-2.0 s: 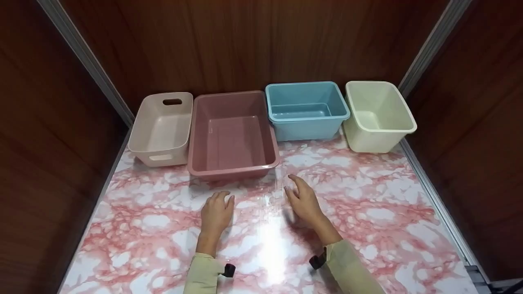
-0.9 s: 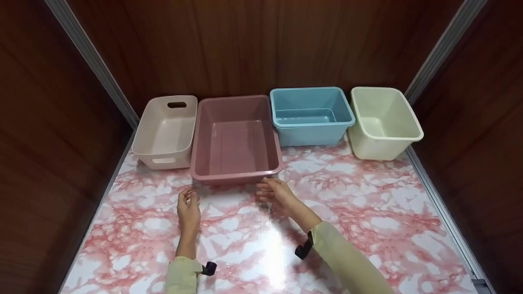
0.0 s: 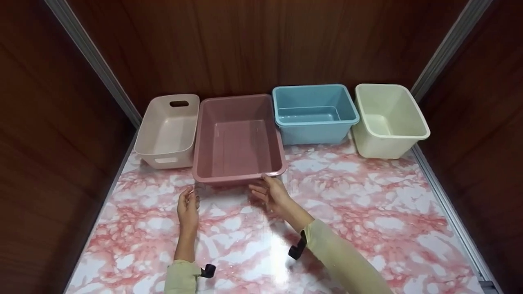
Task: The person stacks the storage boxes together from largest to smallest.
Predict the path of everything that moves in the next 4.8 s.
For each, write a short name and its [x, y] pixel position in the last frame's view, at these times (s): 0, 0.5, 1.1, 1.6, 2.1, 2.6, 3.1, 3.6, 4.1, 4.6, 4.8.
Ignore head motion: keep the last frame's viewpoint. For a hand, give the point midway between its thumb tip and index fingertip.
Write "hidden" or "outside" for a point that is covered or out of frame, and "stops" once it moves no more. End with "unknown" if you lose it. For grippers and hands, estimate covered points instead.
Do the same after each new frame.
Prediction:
large dusty-pink plastic tub: [239, 140] [244, 144] [244, 152] [249, 159] [257, 168] [264, 171] [268, 173] [271, 173] [272, 173] stops
left hand: [196, 188] [199, 188] [197, 192] [200, 195] [205, 194] [204, 188] [200, 173] [212, 149] [221, 149] [225, 159] [226, 165]
right hand: [266, 173] [271, 174] [272, 185] [283, 192] [308, 188] [323, 178] [333, 167] [328, 178] [336, 176] [339, 168] [341, 166]

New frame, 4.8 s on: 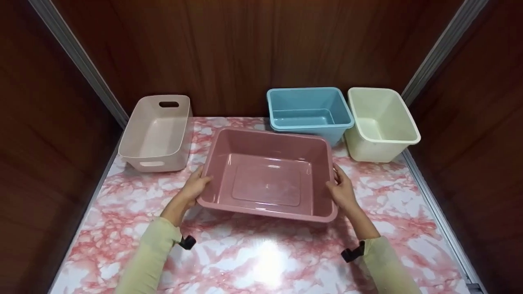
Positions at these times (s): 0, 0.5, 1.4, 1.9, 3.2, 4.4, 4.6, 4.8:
large dusty-pink plastic tub: [268, 176] [278, 175] [284, 178] stops
left hand: [217, 169] [225, 172] [230, 176] [227, 173] [229, 174] [175, 149] [175, 152] [179, 152]
right hand: [333, 170] [341, 165] stops

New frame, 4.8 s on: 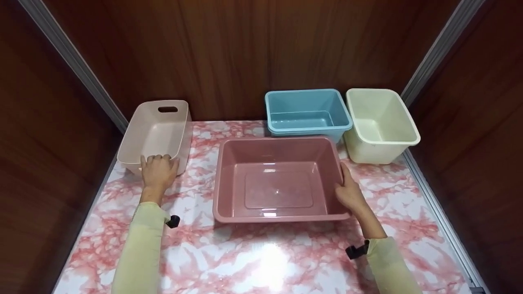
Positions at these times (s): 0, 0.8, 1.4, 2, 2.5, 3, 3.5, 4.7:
beige bin with handle slots: [155, 137] [156, 139] [163, 146] [167, 153] [170, 158] [172, 162] [174, 166] [175, 170]
left hand: [177, 157] [182, 159] [188, 168] [193, 179] [196, 187] [200, 191] [202, 195] [202, 204]

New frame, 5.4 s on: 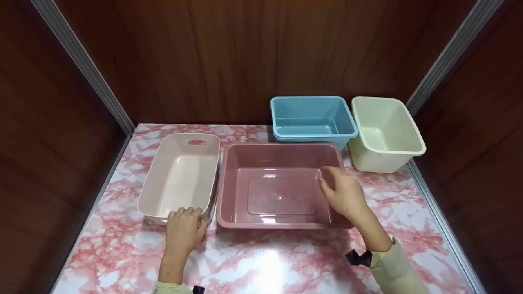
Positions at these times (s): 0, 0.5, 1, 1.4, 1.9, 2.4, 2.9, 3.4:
left hand: [207, 215] [209, 214] [179, 203] [161, 215] [167, 214] stops
right hand: [324, 171] [321, 165] [292, 157] [259, 140] [219, 127] [209, 130] [219, 137] [219, 140]

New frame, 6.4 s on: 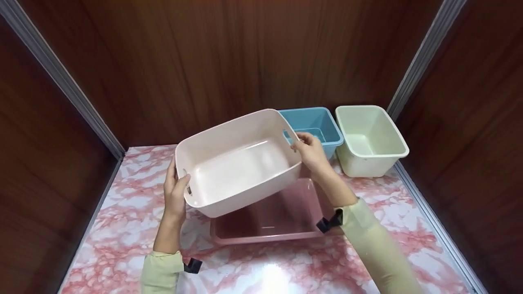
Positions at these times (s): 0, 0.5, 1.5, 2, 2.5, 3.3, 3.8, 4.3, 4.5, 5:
beige bin with handle slots: [239, 163] [257, 170] [279, 179] [281, 184] [279, 193] stops
left hand: [186, 161] [204, 161] [227, 164] [232, 167] [232, 174] [232, 177] [237, 179] stops
right hand: [296, 137] [314, 152] [333, 163] [330, 165] [329, 178] [325, 181] [326, 177] [324, 181] stops

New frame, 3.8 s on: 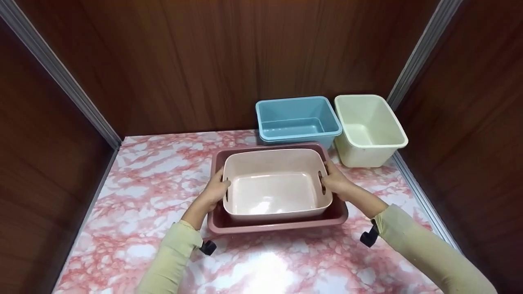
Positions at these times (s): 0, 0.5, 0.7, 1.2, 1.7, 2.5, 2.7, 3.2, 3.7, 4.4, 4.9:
right hand: [323, 168] [322, 171] [322, 171] [320, 171] [319, 174] [319, 175] [318, 175] [319, 171] [320, 172] [322, 164] [320, 149]

